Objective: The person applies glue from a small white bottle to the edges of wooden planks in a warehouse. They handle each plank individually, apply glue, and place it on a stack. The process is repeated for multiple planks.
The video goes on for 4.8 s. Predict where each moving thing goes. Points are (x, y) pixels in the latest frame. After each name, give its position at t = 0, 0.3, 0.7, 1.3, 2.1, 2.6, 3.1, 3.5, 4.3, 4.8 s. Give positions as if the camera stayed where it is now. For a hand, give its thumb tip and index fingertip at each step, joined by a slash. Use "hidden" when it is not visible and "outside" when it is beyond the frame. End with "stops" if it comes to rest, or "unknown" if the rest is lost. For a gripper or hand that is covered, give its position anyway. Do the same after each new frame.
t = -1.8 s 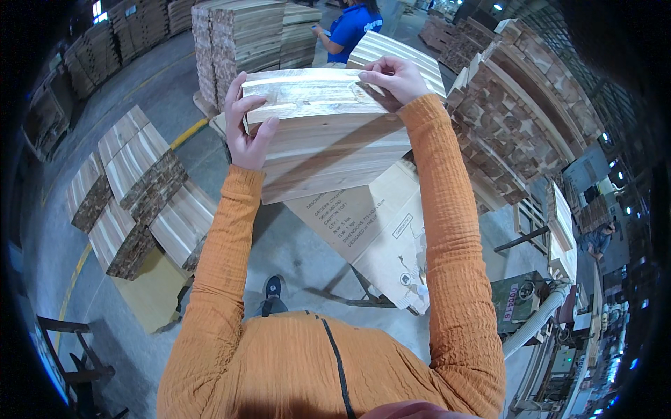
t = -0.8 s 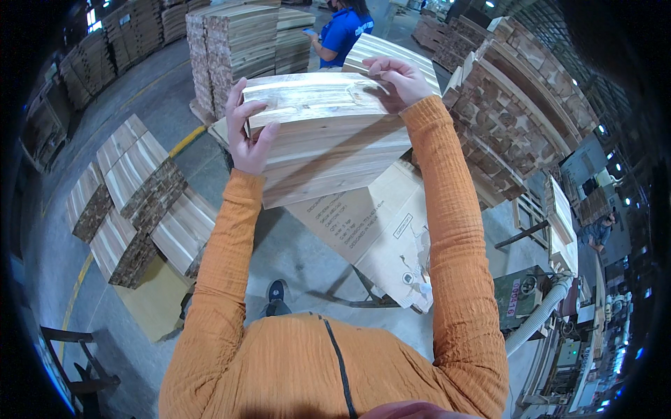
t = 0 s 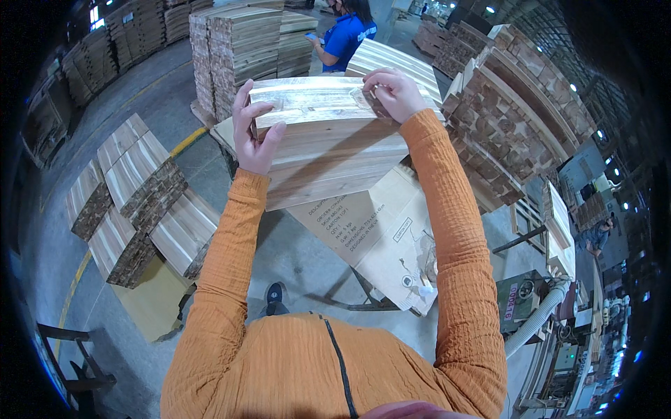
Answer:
bundle of wooden planks: (327, 141) (337, 139) (336, 140) (340, 143) (331, 128) (319, 121) stops
small white glue bottle: (426, 292) (426, 292) (426, 292) (421, 288) (437, 71) (395, 57) (389, 60) stops
left hand: (283, 124)/(273, 108) (281, 123)/(272, 106) (263, 111)/(262, 96) (260, 108)/(257, 94) (285, 118)/(273, 99) (284, 115)/(272, 98) stops
right hand: (381, 86)/(370, 85) (438, 111)/(434, 113) (461, 213)/(463, 213) (416, 294)/(425, 289) (453, 81)/(445, 80) (411, 57)/(411, 62) (405, 58)/(406, 62) stops

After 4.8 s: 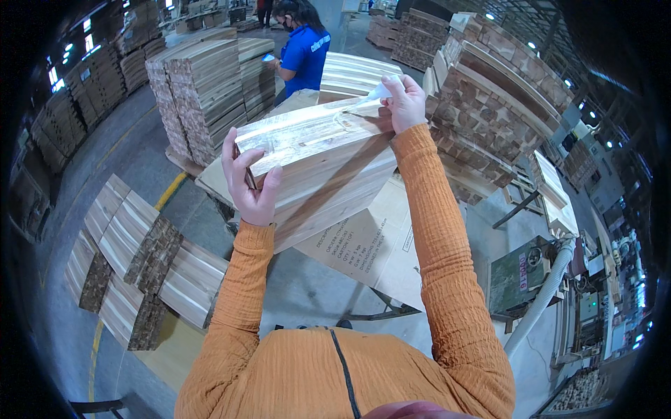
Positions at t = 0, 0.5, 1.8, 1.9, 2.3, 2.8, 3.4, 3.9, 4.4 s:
small white glue bottle: (383, 91) (383, 90) (383, 89) (385, 89) (402, 80) (395, 80) (369, 89) (366, 92) (357, 92)
right hand: (386, 75)/(385, 81) (384, 77)/(385, 80) (390, 75)/(390, 82) (392, 75)/(391, 82) (410, 77)/(404, 78) (393, 81)/(393, 80) (364, 96)/(368, 94) (360, 98)/(364, 93) (352, 95)/(352, 92)

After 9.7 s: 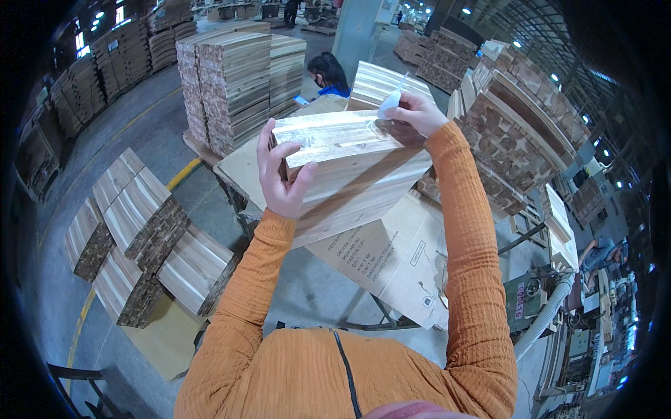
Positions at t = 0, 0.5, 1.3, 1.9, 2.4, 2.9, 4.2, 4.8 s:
small white glue bottle: (389, 105) (393, 106) (391, 107) (399, 109) (396, 107) (402, 107) (392, 106) (392, 106)

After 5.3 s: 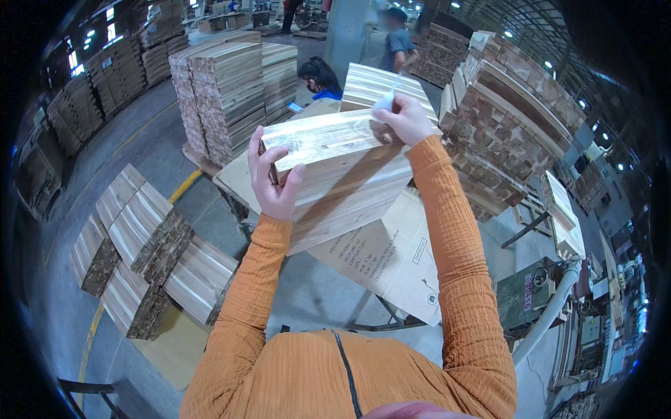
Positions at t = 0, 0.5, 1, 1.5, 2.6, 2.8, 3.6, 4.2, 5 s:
small white glue bottle: (384, 105) (398, 102) (411, 97) (406, 104) stops
right hand: (378, 113)/(382, 109) (390, 110)/(391, 106) (412, 91)/(408, 92) (410, 92)/(410, 98) stops

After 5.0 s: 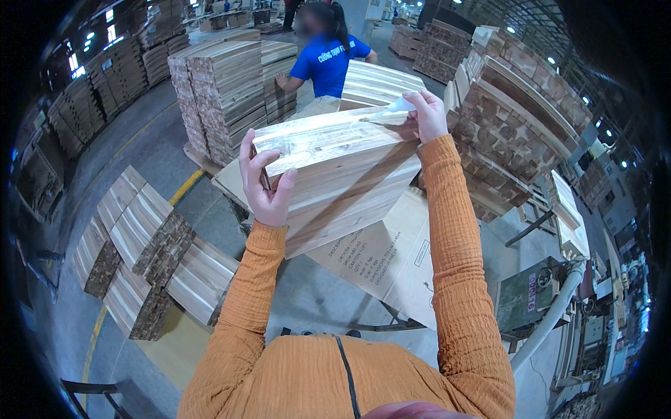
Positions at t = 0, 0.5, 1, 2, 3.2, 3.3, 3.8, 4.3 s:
small white glue bottle: (399, 106) (401, 105) (420, 87) (398, 104) (389, 113) (387, 112) (393, 106) (374, 105)
right hand: (406, 93)/(405, 98) (404, 92)/(405, 100) (422, 88)/(423, 88) (391, 108)/(395, 102) (386, 117)/(392, 114) (382, 115)/(389, 113) (384, 111)/(390, 108) (371, 110)/(373, 105)

